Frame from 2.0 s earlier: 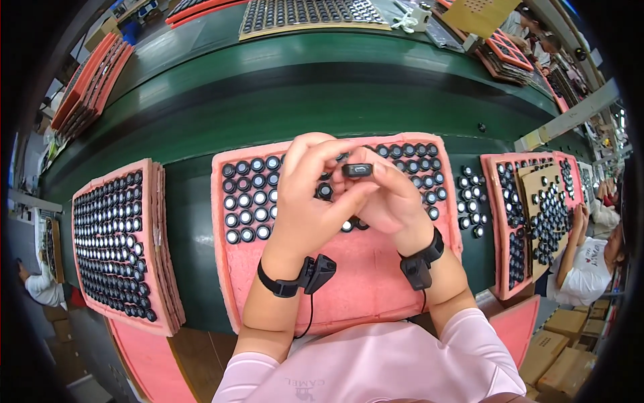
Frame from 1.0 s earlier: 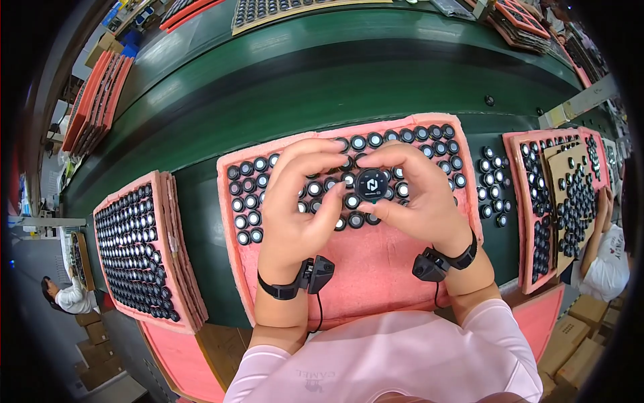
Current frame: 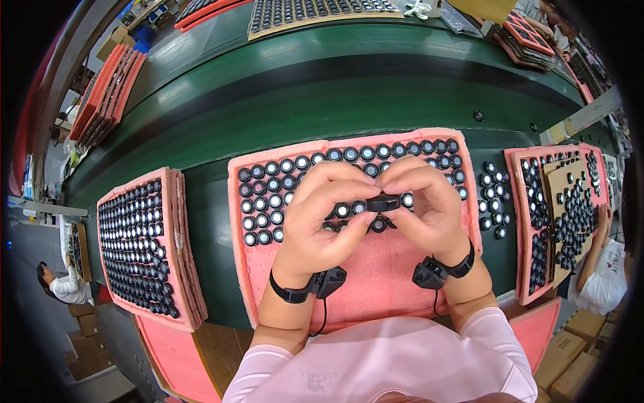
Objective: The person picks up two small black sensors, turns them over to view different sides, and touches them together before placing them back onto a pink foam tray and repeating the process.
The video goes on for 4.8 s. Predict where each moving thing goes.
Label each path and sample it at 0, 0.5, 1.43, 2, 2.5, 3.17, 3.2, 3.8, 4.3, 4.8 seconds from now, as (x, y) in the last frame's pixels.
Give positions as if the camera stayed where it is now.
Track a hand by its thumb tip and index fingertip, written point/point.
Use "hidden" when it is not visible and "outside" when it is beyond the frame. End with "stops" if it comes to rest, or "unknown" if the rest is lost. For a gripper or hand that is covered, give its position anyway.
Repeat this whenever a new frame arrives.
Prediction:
small round black sensor: (382, 204) (385, 205) (383, 195) (384, 199) (383, 199) (367, 201) (368, 202) (463, 204) stops
left hand: (369, 210)/(369, 192) (370, 210)/(373, 193) (376, 193)/(375, 169) (374, 197)/(371, 171) (384, 219)/(367, 168) (378, 228)/(369, 183) (378, 229)/(370, 183) (375, 212)/(370, 180) (434, 269)/(443, 246) (438, 279)/(455, 250)
right hand: (383, 210)/(388, 189) (384, 214)/(391, 194) (384, 203)/(380, 183) (380, 202)/(378, 183) (382, 201)/(384, 183) (396, 192)/(369, 193) (395, 194)/(369, 195) (473, 215)/(471, 203) (469, 220)/(469, 210) (467, 218)/(469, 213)

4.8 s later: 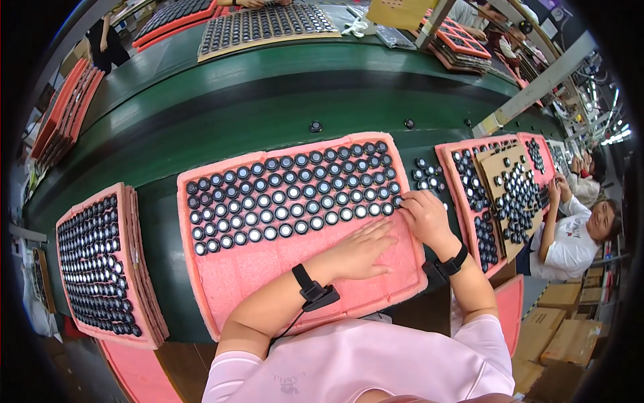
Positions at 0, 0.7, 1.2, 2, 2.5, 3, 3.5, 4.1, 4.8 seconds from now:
small round black sensor: (409, 124) (409, 124) (388, 115) (304, 151) (171, 227) (336, 165) (293, 182) (298, 170) (286, 164)
small round black sensor: (315, 127) (315, 127) (315, 127) (237, 139) (187, 220) (410, 149) (373, 164) (339, 154) (319, 170)
left hand: (385, 270)/(396, 240) (384, 267)/(393, 241) (389, 265)/(399, 244) (417, 286)/(443, 277) (417, 320)/(438, 304) (313, 223)/(280, 190) (295, 196)/(276, 166) (297, 197)/(292, 174) (303, 198)/(295, 179)
right hand: (404, 210)/(404, 205) (405, 216)/(401, 206) (391, 122)/(394, 113) (270, 134)/(268, 122) (267, 205)/(257, 180) (318, 181)/(313, 152) (305, 193)/(304, 180) (330, 183)/(327, 160) (322, 196)/(325, 177)

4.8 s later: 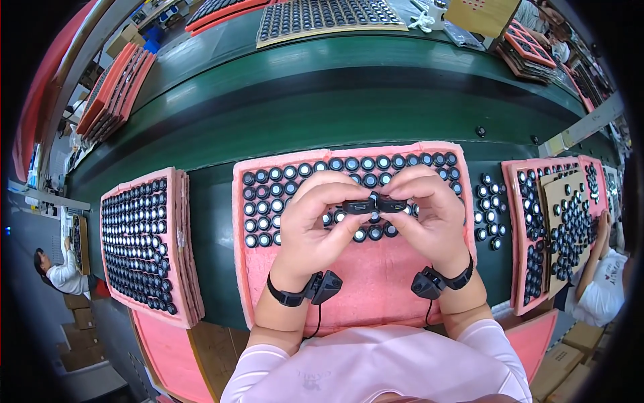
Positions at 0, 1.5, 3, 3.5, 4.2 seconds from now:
small round black sensor: (391, 205) (394, 197) (399, 207) (406, 196) (394, 203)
right hand: (385, 213)/(392, 196) (384, 213)/(396, 188) (388, 216)/(392, 193) (392, 210)/(401, 183) (386, 215)/(395, 194)

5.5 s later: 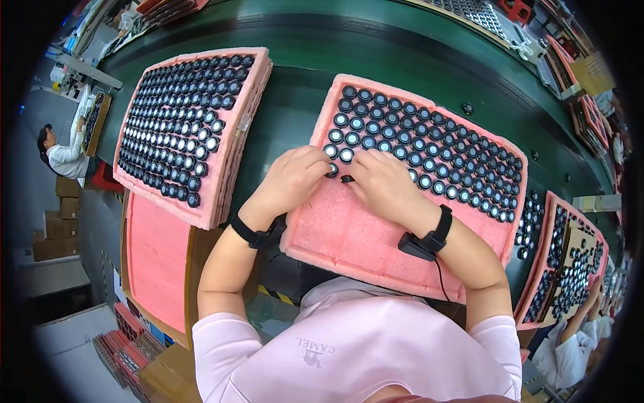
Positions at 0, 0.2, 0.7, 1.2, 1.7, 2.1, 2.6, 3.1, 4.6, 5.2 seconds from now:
small round black sensor: (467, 108) (467, 108) (467, 108) (467, 108) (419, 91) (421, 116) (422, 168) (419, 208) (427, 212) (431, 214)
small round black sensor: (534, 154) (534, 154) (534, 154) (509, 130) (488, 127) (458, 197) (465, 206) (452, 218) (457, 217) (458, 217)
left hand: (320, 175)/(326, 170) (317, 179)/(319, 171) (317, 177)/(318, 165) (340, 151)/(339, 140) (435, 95)/(425, 90) (413, 83)/(408, 71) (464, 184)/(466, 170) (442, 218)/(447, 201) (438, 215)/(446, 198) (442, 221)/(448, 204)
right hand: (352, 181)/(353, 173) (353, 185)/(351, 178) (358, 175)/(356, 167) (506, 134)/(511, 127) (488, 135)/(496, 123) (451, 207)/(461, 185) (465, 216)/(474, 201) (451, 224)/(461, 208) stops

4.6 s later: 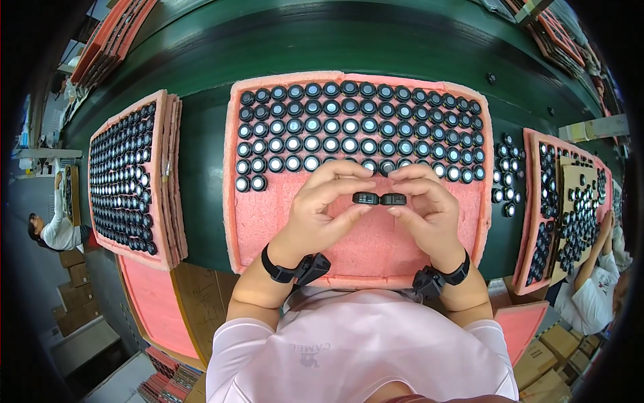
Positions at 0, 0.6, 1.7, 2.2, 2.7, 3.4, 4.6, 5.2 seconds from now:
small round black sensor: (365, 198) (366, 201) (367, 198) (294, 200) (278, 195) (277, 183) stops
small round black sensor: (393, 199) (394, 200) (389, 204) (330, 208) (296, 196) (294, 183) stops
small round black sensor: (491, 78) (491, 78) (491, 78) (491, 78) (491, 78) (491, 78) (384, 185) (373, 187)
left hand: (365, 206)/(368, 183) (372, 211)/(371, 191) (373, 206)/(375, 191) (289, 210)/(296, 198) (275, 198)/(275, 190) (273, 208)/(268, 193) (364, 173)/(373, 162) (369, 182)/(374, 168)
right hand: (389, 211)/(394, 189) (390, 208)/(388, 187) (387, 208)/(395, 192) (350, 206)/(341, 194) (313, 199)/(309, 195) (356, 100)/(356, 86) (375, 195)/(382, 163) (368, 201)/(370, 173)

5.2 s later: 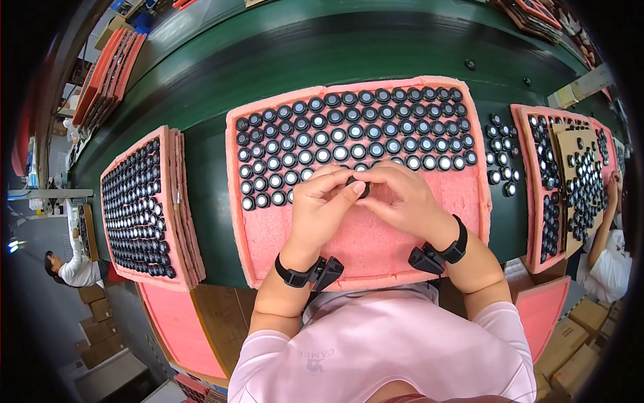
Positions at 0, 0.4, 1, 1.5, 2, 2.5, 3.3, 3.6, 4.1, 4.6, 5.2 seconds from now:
small round black sensor: (358, 187) (357, 190) (359, 194) (366, 189) (363, 192) (366, 194) (333, 198) (310, 198) (304, 196) (304, 196) hidden
small round black sensor: (470, 64) (470, 64) (470, 64) (470, 64) (470, 64) (470, 64) (470, 64) (470, 64) (470, 64) (382, 102) (277, 162)
left hand: (359, 185)/(362, 171) (344, 187)/(356, 175) (364, 203)/(363, 186) (354, 199)/(357, 173) (360, 203)/(358, 184) (361, 203)/(360, 185) (299, 162)/(311, 160) (266, 160)/(290, 156) (270, 162)/(287, 161) (288, 160)/(303, 162) (312, 157)/(302, 143)
right hand: (362, 202)/(357, 176) (361, 208)/(359, 178) (370, 211)/(365, 168) (367, 210)/(366, 174) (369, 205)/(367, 182) (373, 207)/(374, 186) (350, 201)/(344, 190) (330, 204)/(323, 195) (324, 192)/(321, 181) (362, 61)/(365, 50) (305, 162)/(315, 145)

